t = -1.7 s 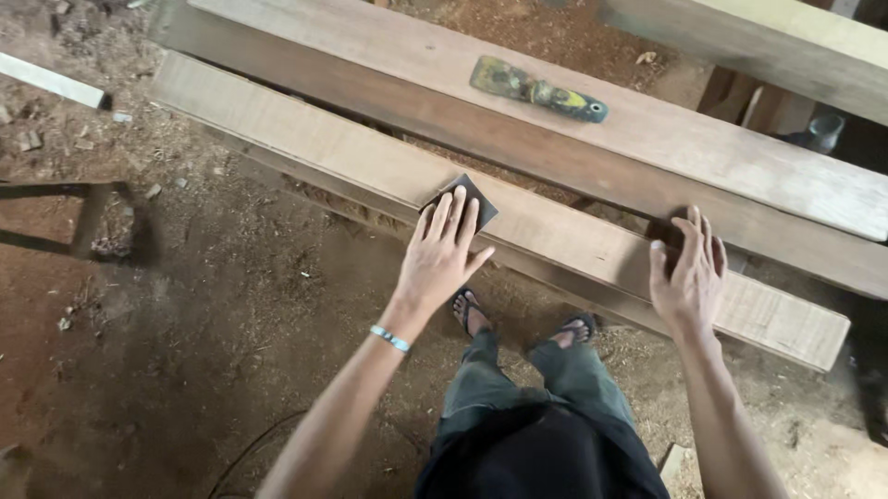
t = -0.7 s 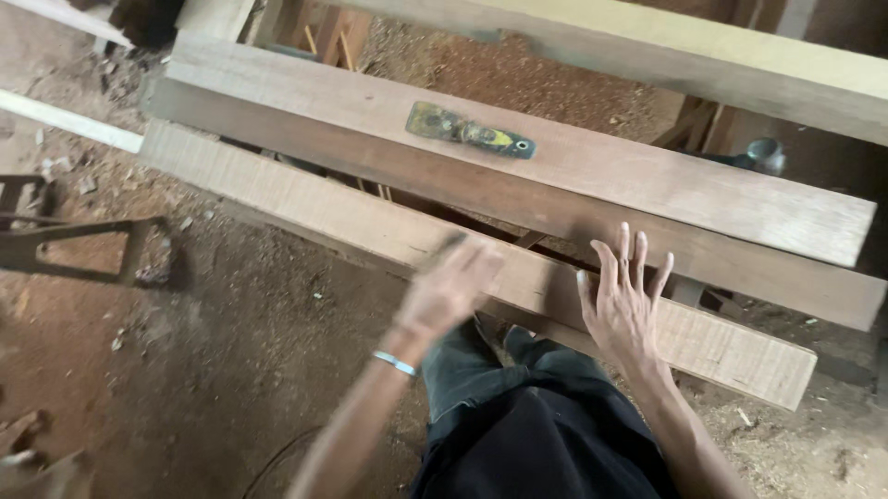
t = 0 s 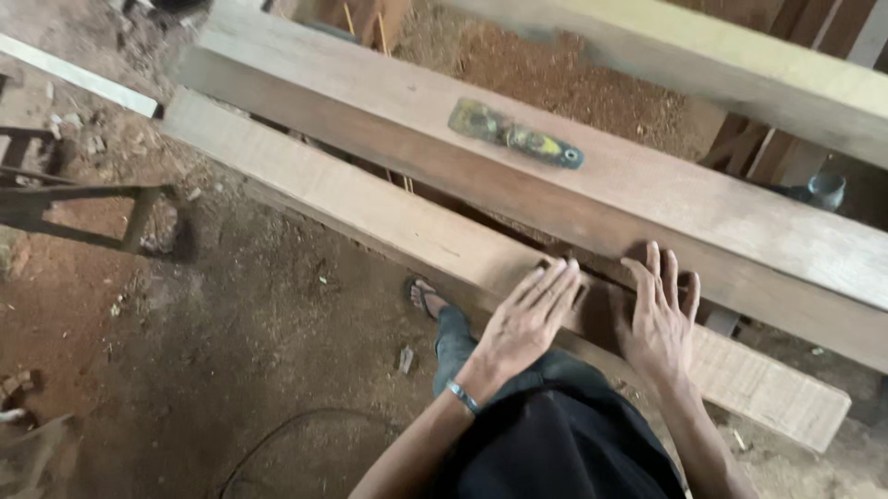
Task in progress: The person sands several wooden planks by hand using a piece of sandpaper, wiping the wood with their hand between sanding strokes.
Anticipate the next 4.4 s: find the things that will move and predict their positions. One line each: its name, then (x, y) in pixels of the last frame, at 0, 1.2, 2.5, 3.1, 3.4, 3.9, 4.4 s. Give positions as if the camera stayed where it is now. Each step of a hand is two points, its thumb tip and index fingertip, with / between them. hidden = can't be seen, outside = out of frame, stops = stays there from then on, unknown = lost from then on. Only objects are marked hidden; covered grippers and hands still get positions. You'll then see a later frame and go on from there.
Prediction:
dark folded sandpaper: (559, 279) (487, 269) (374, 214) (502, 264) (357, 206) (373, 206) (365, 206)
left hand: (556, 306)/(568, 272) (507, 285)/(508, 259) (405, 216)/(395, 200) (508, 297)/(515, 265) (383, 216)/(377, 189) (391, 220)/(380, 194) (389, 231)/(395, 206)
right hand: (611, 295)/(631, 257) (605, 291)/(622, 258) (558, 335)/(589, 261) (557, 341)/(586, 260) (558, 337)/(584, 260) (559, 339)/(587, 261) (563, 341)/(590, 265)

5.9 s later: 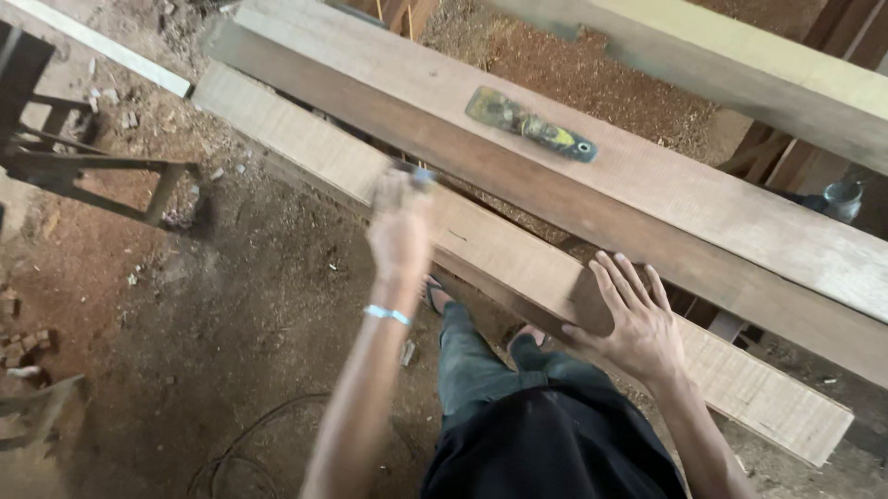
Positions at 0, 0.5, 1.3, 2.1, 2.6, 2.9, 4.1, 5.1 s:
dark folded sandpaper: (409, 182) (394, 184) (413, 183) (508, 261) (490, 252) (353, 168) (455, 247) (529, 257)
left hand: (431, 201)/(426, 187) (413, 193)/(398, 168) (427, 213)/(432, 219) (498, 265)/(504, 238) (486, 254)/(486, 235) (374, 176)/(372, 175) (438, 246)/(458, 248) (419, 253)/(431, 210)
right hand: (564, 328)/(601, 255) (566, 328)/(603, 255) (564, 326)/(600, 256) (564, 333)/(599, 258) (566, 332)/(598, 257) (563, 328)/(600, 255) (526, 294)/(543, 245) (527, 247)/(543, 245)

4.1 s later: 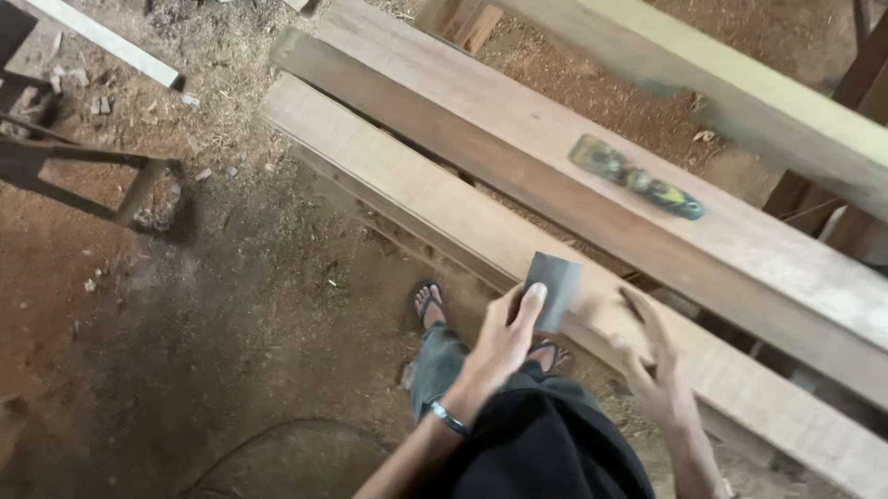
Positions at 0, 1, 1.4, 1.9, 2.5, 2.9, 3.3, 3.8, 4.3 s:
dark folded sandpaper: (549, 290) (616, 304) (652, 345) (638, 350) (530, 295) (547, 305) (546, 294) (503, 282) (460, 260)
left hand: (536, 288)/(547, 290) (500, 291)/(520, 249) (560, 328)/(577, 285) (489, 288)/(512, 250) (383, 223)/(410, 161) (377, 221)/(404, 157) (374, 219)/(403, 157) (369, 219)/(399, 157) (367, 216)/(397, 153)
right hand: (617, 341)/(633, 295) (620, 296)/(625, 293) (641, 345)/(681, 343) (628, 349)/(663, 360) (513, 286)/(517, 303) (532, 288)/(531, 304) (533, 278)/(536, 295) (498, 276)/(509, 283) (464, 254)/(466, 268)

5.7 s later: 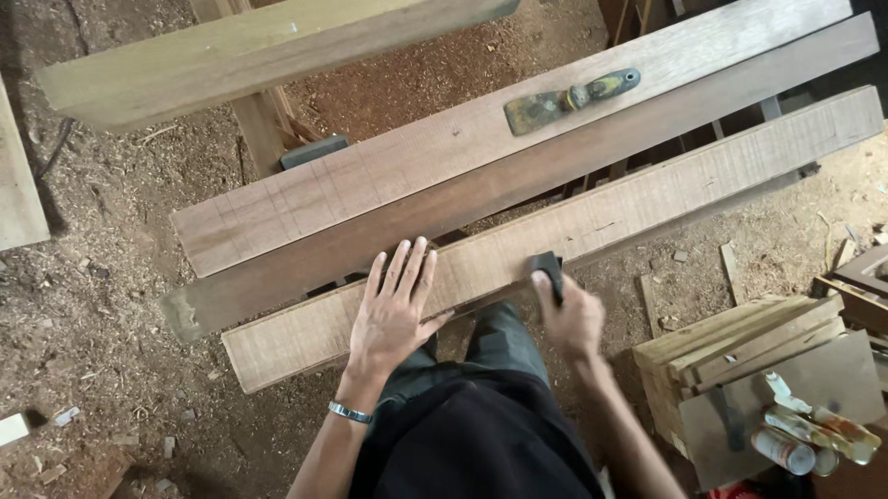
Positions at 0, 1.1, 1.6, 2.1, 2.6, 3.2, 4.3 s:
dark folded sandpaper: (547, 274) (624, 242) (611, 235) (581, 240) (534, 268) (589, 236) (611, 214)
right hand: (551, 275)/(554, 294) (609, 237)/(608, 257) (599, 232)/(600, 253) (575, 240)/(576, 270) (538, 266)/(552, 298) (580, 242)/(592, 275) (605, 204)/(612, 228)

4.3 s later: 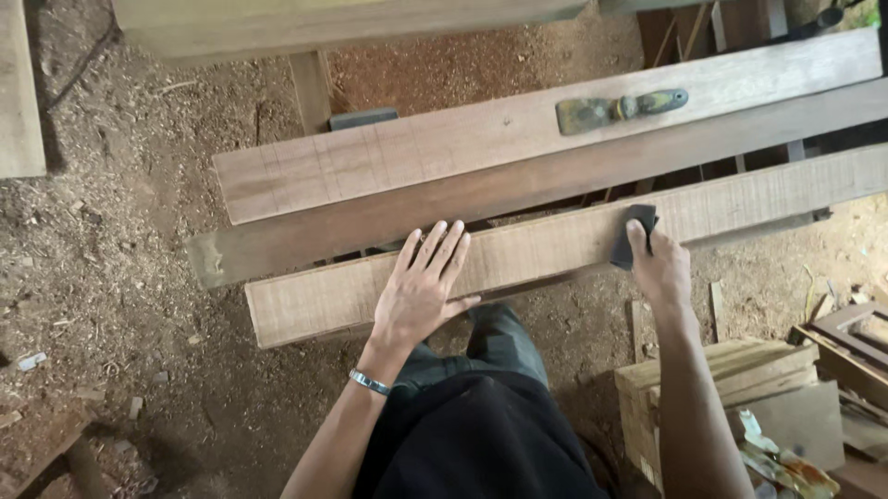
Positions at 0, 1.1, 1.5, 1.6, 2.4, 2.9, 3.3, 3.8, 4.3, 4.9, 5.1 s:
dark folded sandpaper: (634, 236) (587, 221) (571, 239) (567, 255) (594, 220) (570, 240) (560, 255) (585, 225) (572, 232) (574, 256) (556, 263)
left hand: (478, 302)/(462, 232) (470, 304)/(460, 233) (466, 303)/(460, 231) (466, 303)/(460, 231) (472, 303)/(461, 232) (469, 304)/(464, 232) (468, 303)/(461, 231) (472, 303)/(461, 232) (469, 303)/(463, 230) (489, 291)/(484, 233) (534, 285)/(518, 238)
right hand: (632, 224)/(631, 249) (583, 232)/(593, 261) (576, 231)/(589, 261) (571, 235)/(588, 243) (582, 220)/(593, 247) (575, 226)/(591, 246) (564, 235)/(584, 257) (574, 225)/(588, 255) (571, 224)/(588, 241) (595, 242)/(564, 277) (574, 250)/(541, 273)

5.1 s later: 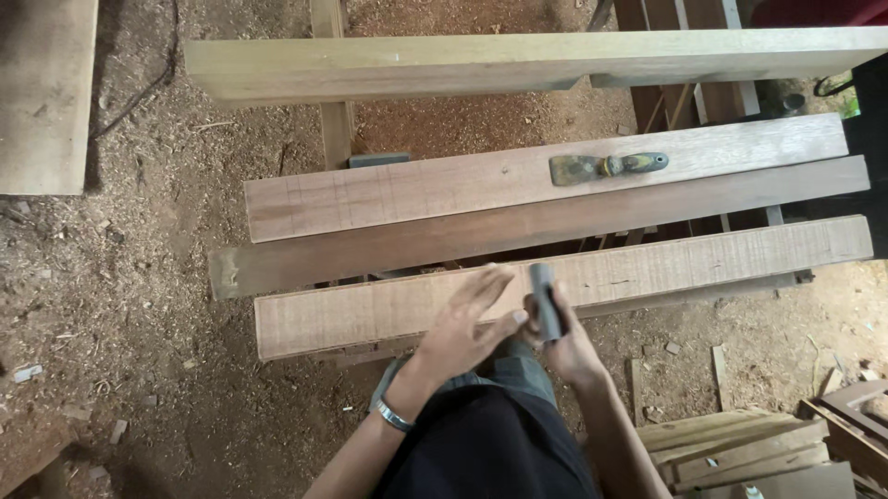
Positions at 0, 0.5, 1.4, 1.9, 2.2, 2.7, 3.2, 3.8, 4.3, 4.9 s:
dark folded sandpaper: (545, 301) (530, 297) (534, 305) (530, 308) (523, 287) (561, 291) (507, 292) (545, 304) (544, 300) (498, 306)
left hand: (520, 317)/(508, 274) (536, 315)/(509, 266) (543, 308)/(532, 299) (539, 312)/(530, 303) (531, 313)/(528, 296) (583, 313)/(579, 283) (522, 310)/(519, 280) (563, 314)/(552, 290) (546, 318)/(562, 289) (499, 316)/(510, 293)
right hand: (562, 289)/(531, 310) (544, 303)/(536, 309) (606, 323)/(599, 316) (662, 348)/(650, 342) (674, 312)/(657, 308) (596, 265)/(592, 252) stops

